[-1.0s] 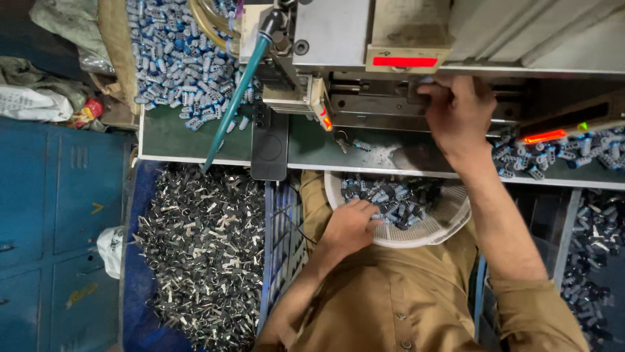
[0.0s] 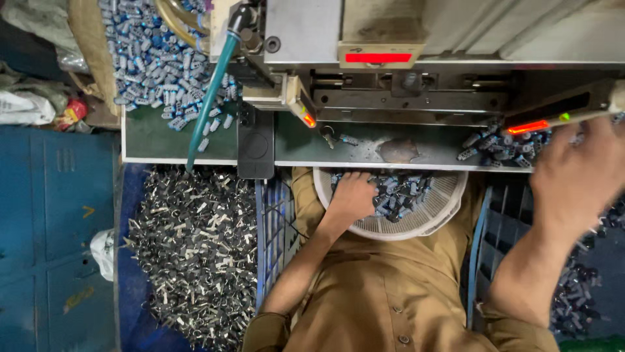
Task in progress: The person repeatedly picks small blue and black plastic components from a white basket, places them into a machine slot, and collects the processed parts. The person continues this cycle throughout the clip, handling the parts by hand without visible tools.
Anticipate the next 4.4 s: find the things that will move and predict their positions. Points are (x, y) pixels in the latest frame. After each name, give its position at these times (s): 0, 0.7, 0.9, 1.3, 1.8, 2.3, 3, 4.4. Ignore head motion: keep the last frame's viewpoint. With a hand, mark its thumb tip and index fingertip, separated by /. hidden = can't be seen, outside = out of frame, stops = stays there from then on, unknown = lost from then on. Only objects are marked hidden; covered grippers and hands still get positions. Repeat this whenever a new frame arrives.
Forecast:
small blue-grey plastic component: hidden hidden (399, 195) (417, 179) (410, 79) (406, 82) hidden hidden
left hand: (374, 195)/(371, 188) (379, 195)/(378, 181) (378, 189)/(384, 186) (349, 226)/(358, 221) (334, 242)/(361, 241) (357, 213)/(355, 211) (380, 191)/(379, 182) (304, 220)/(309, 211)
right hand: (570, 146)/(576, 132) (392, 206)/(390, 189) (395, 196)/(398, 187) (414, 178)/(428, 177) (410, 75)/(411, 76) (558, 111)/(563, 95) (559, 173)/(566, 176) (399, 172)/(426, 165)

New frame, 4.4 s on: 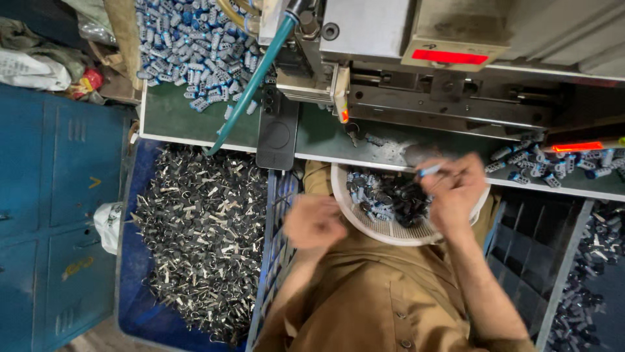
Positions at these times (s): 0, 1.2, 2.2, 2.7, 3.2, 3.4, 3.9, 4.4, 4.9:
small blue-grey plastic component: (430, 170) (441, 75) hidden hidden hidden hidden hidden hidden hidden
small blue-grey plastic component: hidden hidden (407, 188) (437, 175) (441, 89) (448, 71) (446, 73) hidden hidden
left hand: (325, 216)/(330, 208) (366, 164)/(367, 157) (388, 194)/(394, 185) (371, 199)/(379, 187) (364, 189)/(374, 193) (364, 187)/(373, 201) (362, 185)/(367, 195) (362, 185)/(364, 195) (388, 202)/(386, 201)
right hand: (423, 175)/(452, 171) (614, 129)/outside (406, 187)/(412, 177) (437, 176)/(450, 174) (455, 83)/(459, 84) (456, 81)/(463, 78) (521, 148)/(527, 124) outside/(624, 159) (402, 206)/(407, 185)

